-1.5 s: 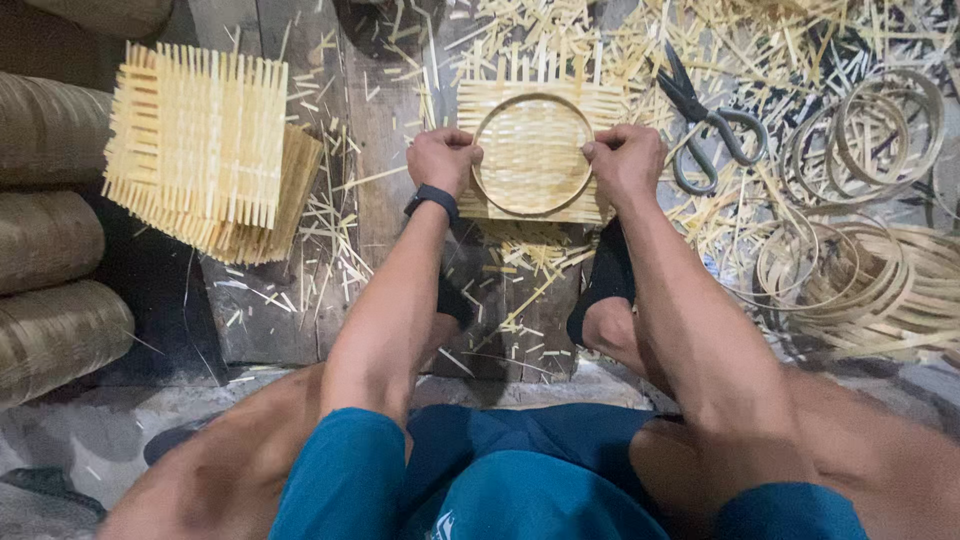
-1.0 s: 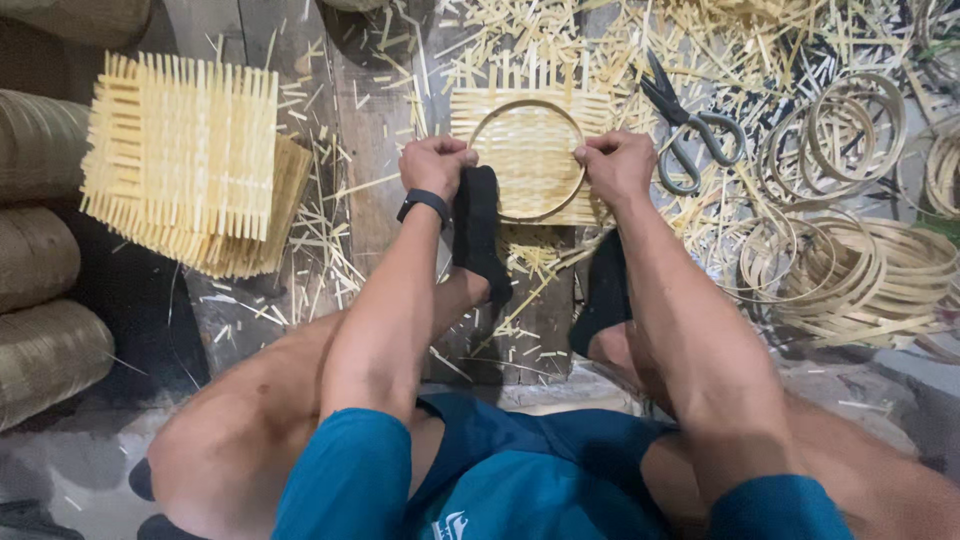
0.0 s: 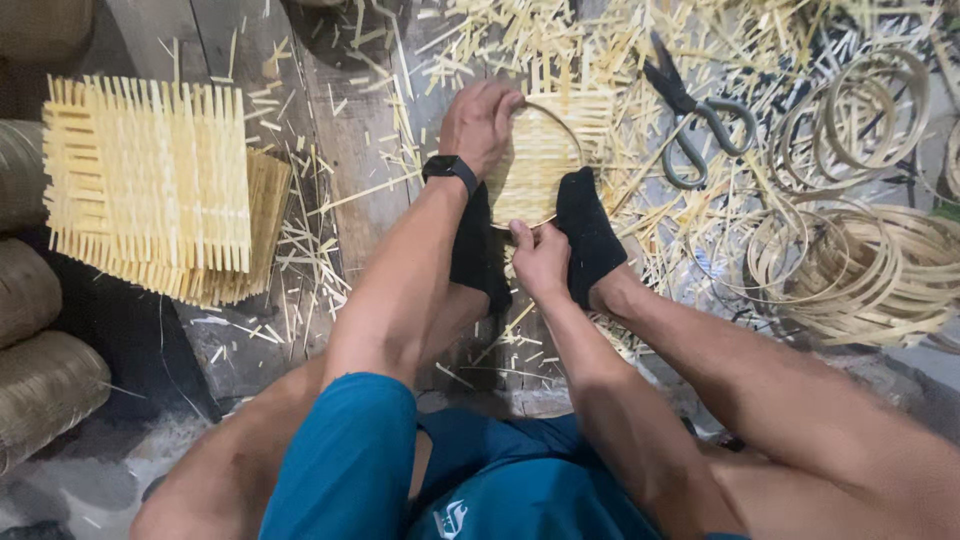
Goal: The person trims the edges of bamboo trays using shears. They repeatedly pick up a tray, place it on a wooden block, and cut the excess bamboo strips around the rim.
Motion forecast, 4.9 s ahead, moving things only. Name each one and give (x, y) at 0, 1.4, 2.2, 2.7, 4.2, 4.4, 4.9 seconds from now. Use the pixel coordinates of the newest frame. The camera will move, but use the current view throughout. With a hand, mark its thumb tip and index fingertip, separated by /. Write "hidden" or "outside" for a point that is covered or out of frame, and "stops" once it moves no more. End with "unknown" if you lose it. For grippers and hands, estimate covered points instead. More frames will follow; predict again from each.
woven bamboo mat for a tray: (540, 153) (506, 169) (547, 166) (545, 130) (541, 155) (544, 146) (542, 154)
thin bamboo ring: (528, 164) (502, 158) hidden hidden hidden hidden hidden
round wooden block with handle: hidden hidden (525, 160) (530, 128) (536, 161) (535, 151) (537, 159)
large metal shears: (693, 110) (693, 110) (694, 122) (673, 139) (606, 142) (619, 139) (620, 141)
left hand: (514, 96)/(512, 98) (458, 130)/(457, 137) (497, 222)/(511, 194) (532, 185)/(522, 129) (506, 194)/(543, 134) (532, 200)/(523, 120) (530, 200)/(539, 123)
right hand: (515, 218)/(523, 231) (474, 96)/(502, 95) (685, 178)/(717, 148) (663, 184)/(666, 168) (616, 170)/(656, 145) (629, 160)/(644, 142) (625, 162)/(655, 146)

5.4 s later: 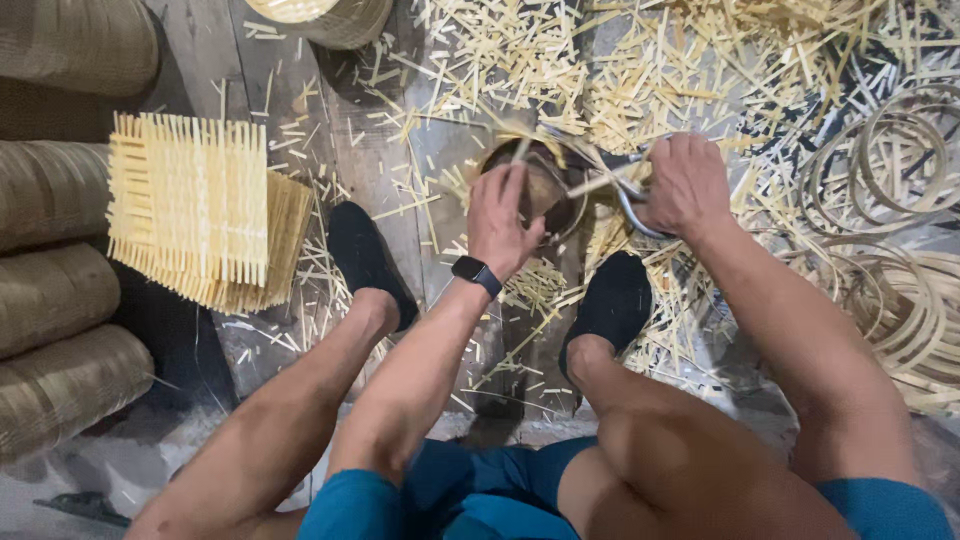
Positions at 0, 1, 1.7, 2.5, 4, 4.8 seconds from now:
woven bamboo mat for a tray: (534, 187) (538, 189) (538, 185) (544, 188) (554, 213) (551, 195)
thin bamboo ring: (534, 189) (538, 189) (538, 185) (544, 188) (554, 213) (551, 195)
round wooden block with handle: (533, 189) (538, 190) (539, 185) (544, 189) (554, 215) (572, 222)
large metal shears: (618, 177) (634, 171) (633, 173) (708, 150) (709, 139) (709, 139)
left hand: (541, 220)/(515, 163) (544, 235)/(530, 158) (554, 219)/(523, 144) (519, 146)/(514, 134) (519, 243)/(526, 249) (525, 188)/(528, 174)
right hand: (646, 190)/(674, 167) (650, 196)/(669, 178) (650, 193)/(681, 173) (694, 194)/(750, 153) (594, 237)/(598, 242) (568, 228)/(594, 193)

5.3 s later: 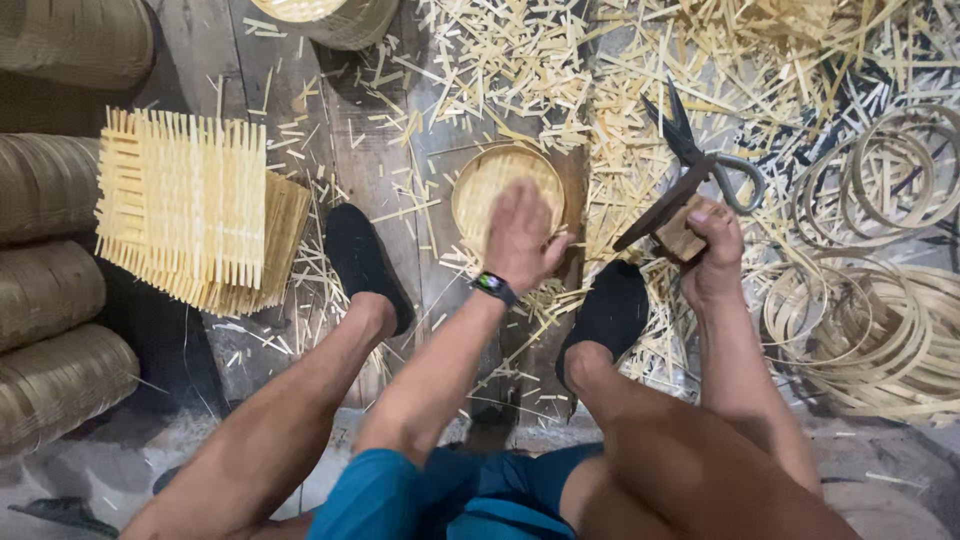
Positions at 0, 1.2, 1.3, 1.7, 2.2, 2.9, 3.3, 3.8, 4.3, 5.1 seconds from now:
woven bamboo mat for a tray: (507, 198) outside outside outside outside outside outside outside stops
thin bamboo ring: (507, 198) outside outside outside outside outside outside outside stops
round wooden block with handle: (674, 218) (628, 212) (618, 211) (573, 215) (504, 201) (488, 184) (488, 184) (488, 184) hidden hidden
woven bamboo mat for a tray: (183, 198) (183, 198) (183, 198) (183, 198) (183, 198) (183, 198) (183, 198) (193, 166) (505, 182) (499, 185)
left hand: (558, 238)/(538, 206) (317, 17)/outside (319, 17)/outside (343, 39)/outside (474, 171)/(474, 163) outside outside (265, 178)/(245, 183) (489, 270)/(502, 232) (436, 194)/(406, 175)
right hand: (696, 221)/(683, 210) (653, 217)/(655, 193) (642, 221)/(643, 191) (605, 222)/(597, 191) (570, 184)/(552, 194) outside outside (661, 216)/(676, 196) (569, 187)/(573, 195) (755, 154)/(790, 138)

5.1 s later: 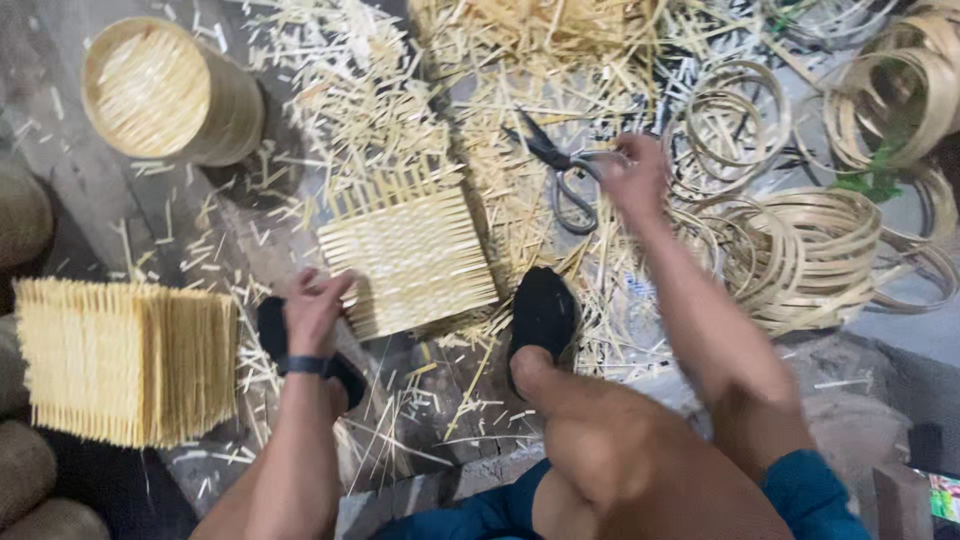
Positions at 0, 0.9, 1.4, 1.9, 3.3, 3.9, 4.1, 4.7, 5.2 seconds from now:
woven bamboo mat for a tray: (405, 252) (427, 248) (427, 248) (427, 248) (427, 248) (427, 248) (427, 248) (441, 246) (433, 267)
thin bamboo ring: hidden hidden (478, 345) (409, 267) (412, 261) (425, 261) (424, 260) (433, 261) (423, 263)
left hand: (348, 280)/(316, 271) (393, 240)/(358, 208) (319, 227)/(388, 257) (317, 242)/(349, 256) (366, 276)/(355, 269) (378, 270)/(370, 265) (379, 274)/(371, 270) (401, 216)/(400, 209) (405, 209)/(406, 209)
right hand: (601, 162)/(621, 142) (724, 168)/(707, 150) (391, 287)/(392, 284) (427, 244)/(395, 198) (457, 242)/(464, 233) (467, 239)/(473, 235) (471, 244)/(476, 238) (449, 306)/(459, 318) (408, 214)/(414, 208)

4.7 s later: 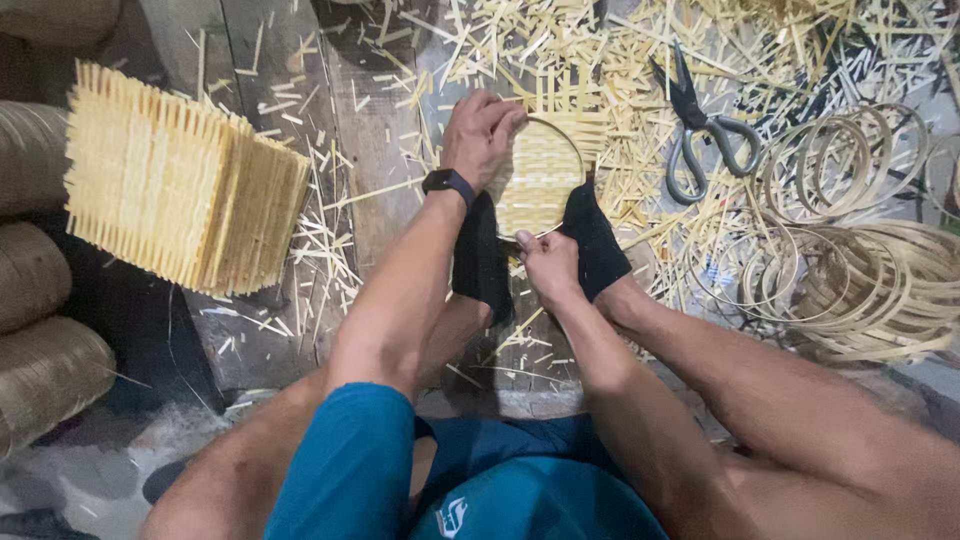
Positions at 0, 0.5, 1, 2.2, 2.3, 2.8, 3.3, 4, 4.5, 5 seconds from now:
round wooden block with handle: hidden hidden hidden (537, 105) (543, 142) (489, 166) (519, 159) (537, 167) (534, 165) (534, 159)
large metal shears: (698, 123) (698, 123) (698, 123) (698, 123) (698, 123) (698, 123) (698, 123) (674, 148) (606, 160) (604, 146)
woven bamboo mat for a tray: (535, 165) (527, 183) (516, 176) (566, 114) (549, 170) (494, 172) (517, 166) (534, 168) (530, 165) (529, 157)
left hand: (520, 114)/(519, 107) (520, 110)/(516, 112) (516, 96)/(503, 85) (535, 143)/(545, 139) (519, 203)/(547, 187) (401, 192)/(405, 181) (479, 160)/(455, 137) (544, 209)/(534, 129) (542, 209)/(533, 129) (559, 201)/(545, 127)
right hand: (523, 231)/(526, 247) (542, 110)/(548, 106) (525, 84)/(524, 91) (840, 161)/(854, 160) (735, 198)/(741, 198) (477, 204)/(462, 122) (516, 172)/(543, 110) (685, 203)/(705, 174) (615, 188)/(653, 167) (634, 160)/(654, 149)

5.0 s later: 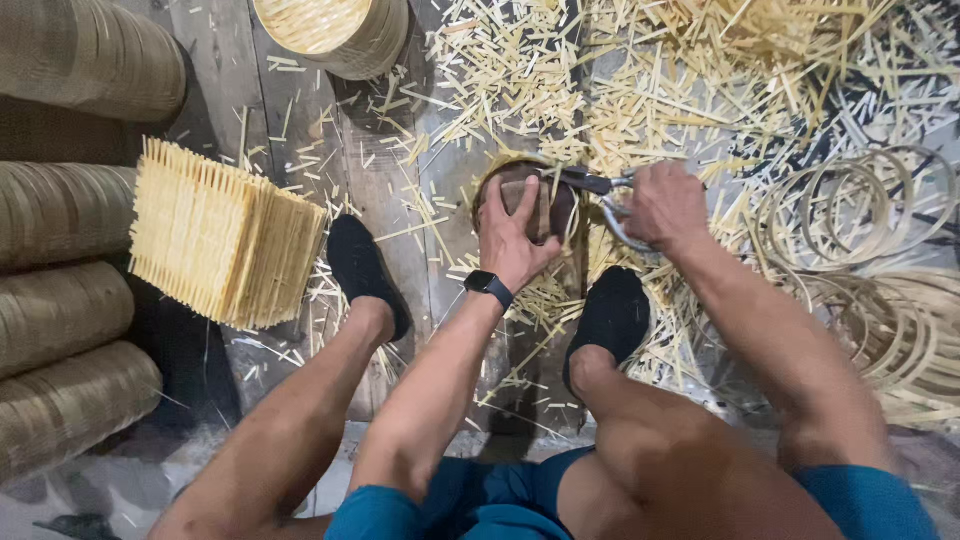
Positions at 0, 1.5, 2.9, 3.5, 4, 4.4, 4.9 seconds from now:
round wooden block with handle: (525, 206) (520, 217) (530, 216) (541, 224) (527, 219) stops
large metal shears: (607, 187) (599, 192) (632, 193) (613, 205) (600, 197) (594, 195) (606, 196)
woven bamboo mat for a tray: (525, 202) (520, 214) (530, 216) (541, 222) (527, 219) stops
thin bamboo ring: hidden (520, 214) (530, 216) (541, 222) (527, 219) stops
left hand: (552, 244)/(533, 177) (536, 253)/(499, 185) (544, 248)/(500, 184) (539, 263)/(530, 187) (556, 250)/(533, 192) (548, 264)/(552, 200) (542, 258)/(515, 188)
right hand: (634, 202)/(655, 191) (609, 213)/(647, 188) (637, 214)/(662, 190) (626, 229)/(663, 209) (621, 206)/(648, 196) (619, 214)/(649, 188) (612, 212)/(649, 190)

